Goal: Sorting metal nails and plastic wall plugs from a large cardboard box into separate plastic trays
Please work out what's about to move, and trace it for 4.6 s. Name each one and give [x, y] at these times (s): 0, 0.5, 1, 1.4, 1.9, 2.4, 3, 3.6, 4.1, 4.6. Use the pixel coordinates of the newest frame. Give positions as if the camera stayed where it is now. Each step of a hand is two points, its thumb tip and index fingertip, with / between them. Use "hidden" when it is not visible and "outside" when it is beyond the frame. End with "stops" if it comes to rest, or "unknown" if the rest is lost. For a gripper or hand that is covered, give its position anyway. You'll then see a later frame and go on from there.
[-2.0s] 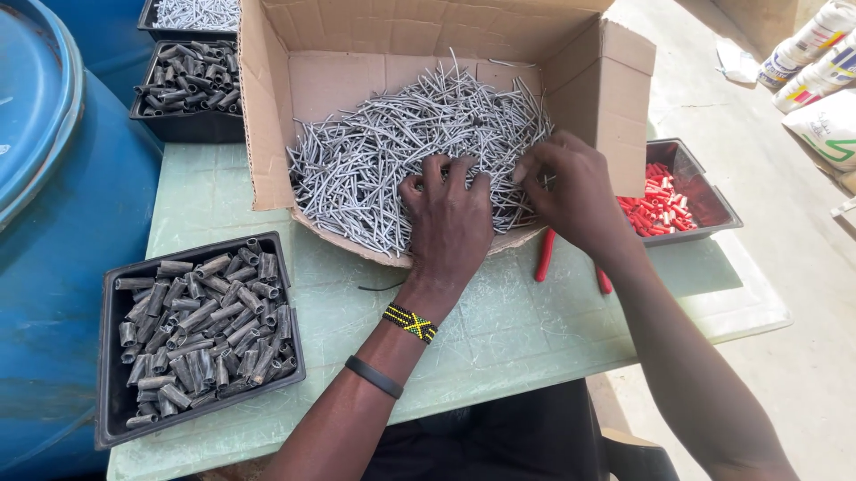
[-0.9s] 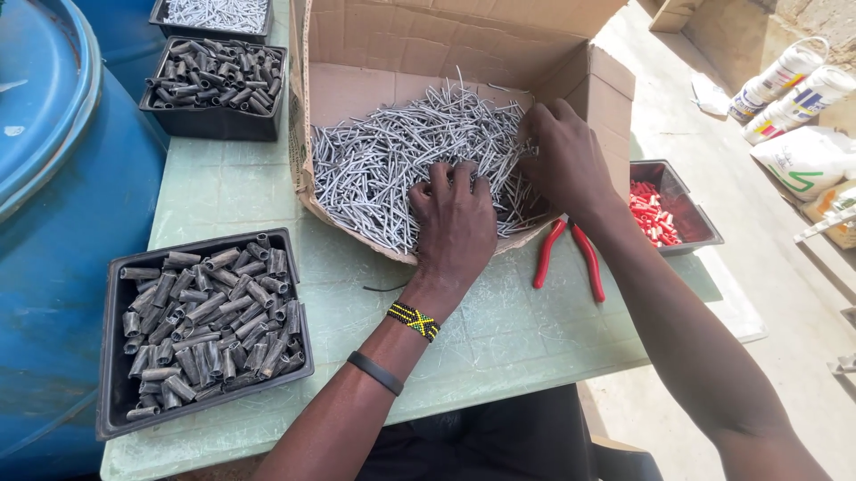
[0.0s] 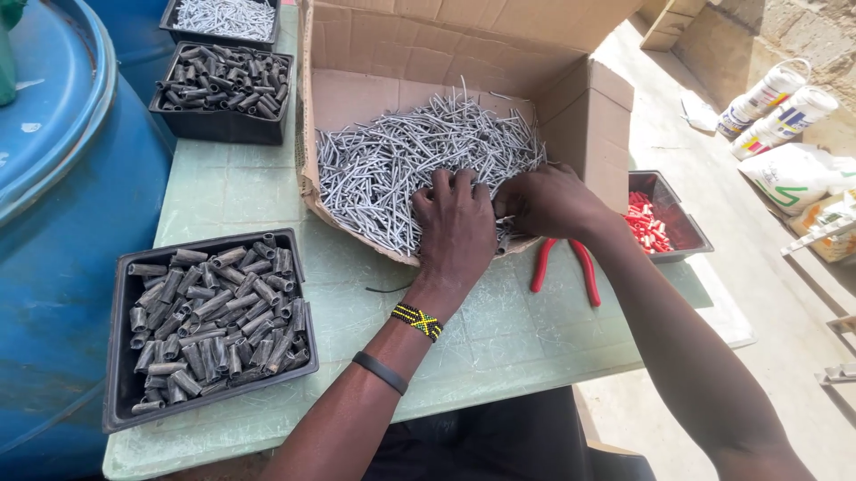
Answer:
left hand: [478, 209]/[479, 202] [478, 209]/[479, 203] [478, 210]/[480, 204] [478, 210]/[481, 204] [476, 208]/[479, 201] [477, 209]/[480, 201] [474, 208]/[484, 200] [486, 199]/[482, 198] [490, 193]/[486, 198] [512, 221]/[496, 234]
right hand: [513, 223]/[506, 215] [530, 210]/[515, 220] [518, 214]/[516, 217] [509, 217]/[512, 217] [513, 210]/[518, 217] [516, 217]/[511, 218] [656, 177]/[662, 152] [542, 219]/[526, 204] [507, 220]/[503, 211] [529, 186]/[516, 169]

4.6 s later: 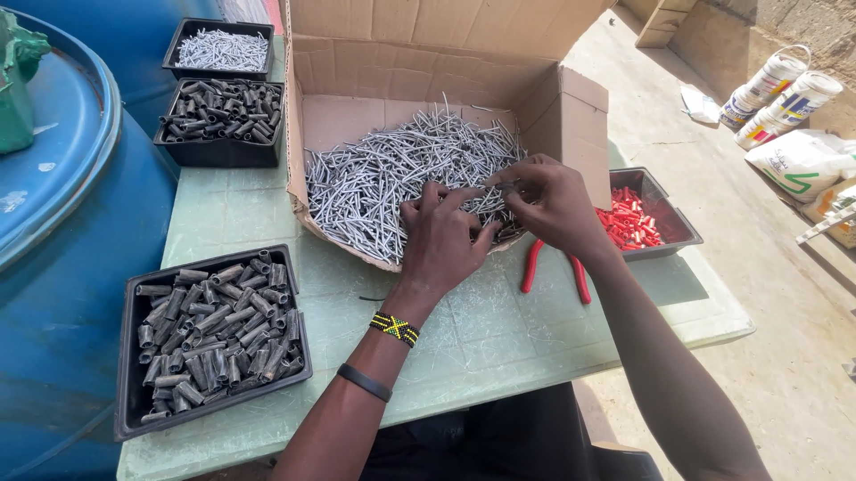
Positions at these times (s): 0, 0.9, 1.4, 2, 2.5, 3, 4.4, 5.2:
left hand: [494, 226]/[480, 239] [481, 202]/[471, 219] [440, 179]/[462, 191] [470, 197]/[470, 220] [467, 197]/[468, 221] [468, 198]/[466, 222] [460, 205]/[462, 200] [501, 238]/[512, 237]
right hand: [507, 192]/[494, 177] [315, 289]/[296, 280] [475, 246]/[465, 240] [486, 263]/[473, 241] [474, 258]/[468, 244] [476, 255]/[479, 243] [390, 284]/[363, 280] [523, 262]/[521, 255]

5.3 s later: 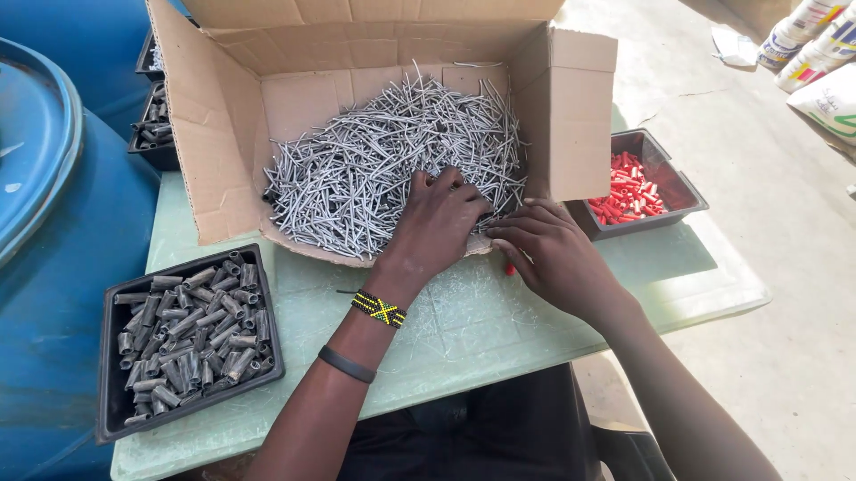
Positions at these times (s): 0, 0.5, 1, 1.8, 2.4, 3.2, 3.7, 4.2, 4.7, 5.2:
large cardboard box: [395, 118] [390, 118] [381, 120] [382, 121] [379, 123] [384, 132] [379, 142] [381, 136] [383, 130] [379, 129]
black plastic wall plug: hidden hidden hidden [471, 226] [474, 220] [457, 187] [191, 343] hidden hidden hidden
black plastic wall plug: hidden hidden hidden hidden hidden hidden hidden hidden [453, 175] [449, 197]
left hand: [467, 220]/[480, 216] [467, 216]/[475, 214] [455, 213]/[468, 203] [448, 204]/[466, 196] [441, 203]/[462, 189] [451, 206]/[457, 187] [439, 203]/[455, 200] [451, 208]/[459, 202] [467, 200]/[464, 194] [459, 191]/[447, 189]
right hand: [494, 246]/[492, 237] [502, 217]/[493, 204] [486, 218]/[489, 210] [473, 230]/[465, 218] [473, 224]/[470, 207] [444, 196]/[440, 184] [203, 355]/[194, 340] [165, 339]/[89, 347] [462, 195]/[432, 166] [455, 219]/[447, 180]

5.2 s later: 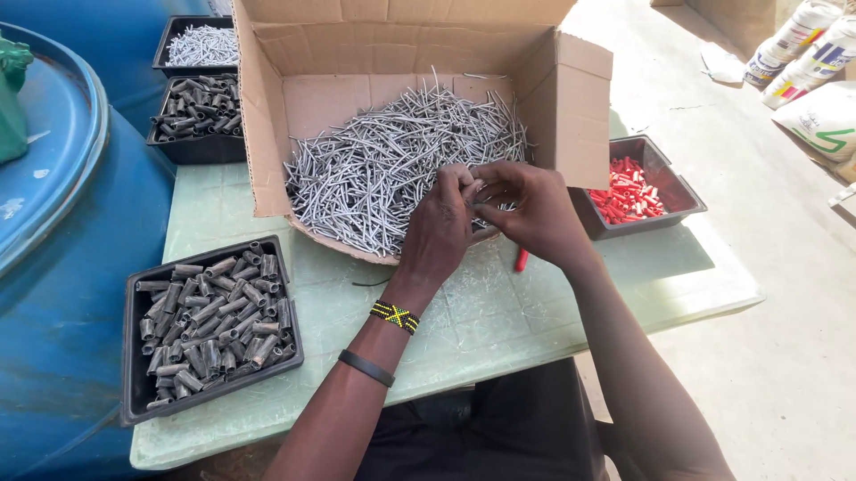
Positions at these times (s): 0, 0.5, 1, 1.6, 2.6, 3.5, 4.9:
black plastic wall plug: [471, 192] [328, 278] [227, 346] hidden hidden hidden hidden
left hand: [479, 187]/[467, 184] [470, 196]/[472, 180] [470, 197]/[485, 183] [472, 215]/[494, 216] [470, 225]/[494, 209] [471, 222]/[475, 224] [496, 231]/[483, 231]
right hand: [476, 213]/[470, 175] [314, 299]/[315, 274] [237, 343]/[227, 338] [532, 148]/[521, 146] [523, 165]/[515, 150] [524, 179]/[518, 161] [466, 139]/[480, 128]

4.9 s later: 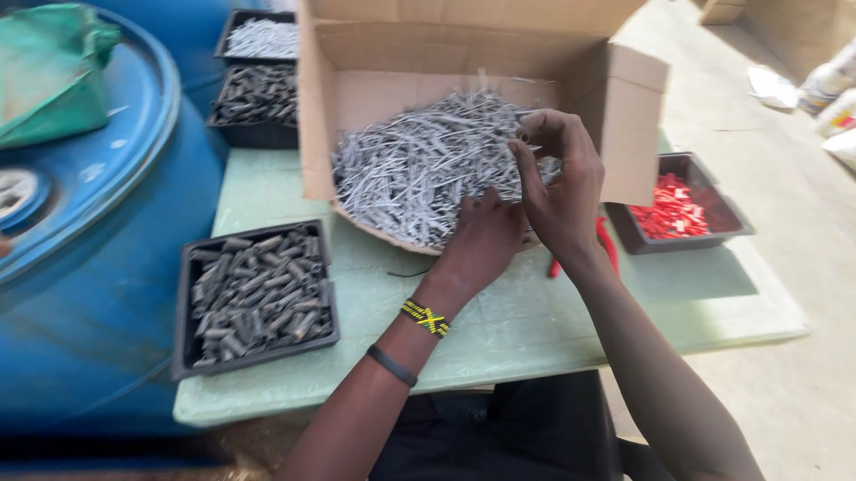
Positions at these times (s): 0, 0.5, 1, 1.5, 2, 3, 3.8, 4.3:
black plastic wall plug: [524, 135] [261, 294] hidden hidden hidden hidden hidden hidden
black plastic wall plug: hidden hidden hidden [528, 198] [535, 163] [309, 264] hidden hidden
left hand: [528, 233]/[515, 232] [527, 235]/[515, 224] [511, 216]/[509, 210] [516, 192]/[519, 184] [519, 178]/[519, 173] [512, 187]/[513, 184] [516, 189]/[515, 186] [520, 185]/[515, 186]
right hand: [511, 138]/[527, 128] [310, 286]/[265, 298] [530, 195]/[499, 187] [528, 210]/[516, 187] [532, 171]/[536, 160] [309, 273]/[310, 262] [542, 165]/[541, 138] [550, 138]/[536, 135]

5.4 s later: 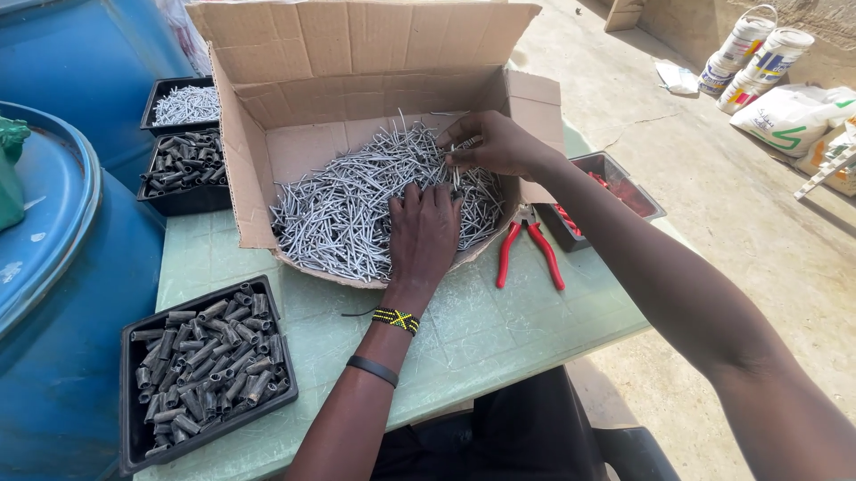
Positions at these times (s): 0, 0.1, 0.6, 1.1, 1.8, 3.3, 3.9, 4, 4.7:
left hand: [462, 200]/[448, 191] [468, 201]/[446, 192] [459, 208]/[445, 204] [446, 192]/[440, 186] [447, 191]/[439, 196] [451, 210]/[442, 210] stops
right hand: [446, 161]/[441, 142] [445, 164]/[440, 146] [459, 141]/[454, 126] [455, 192]/[428, 167] [454, 175]/[455, 159] [482, 182]/[479, 170] [482, 191]/[470, 168] [483, 195]/[471, 169] [444, 177]/[440, 160]

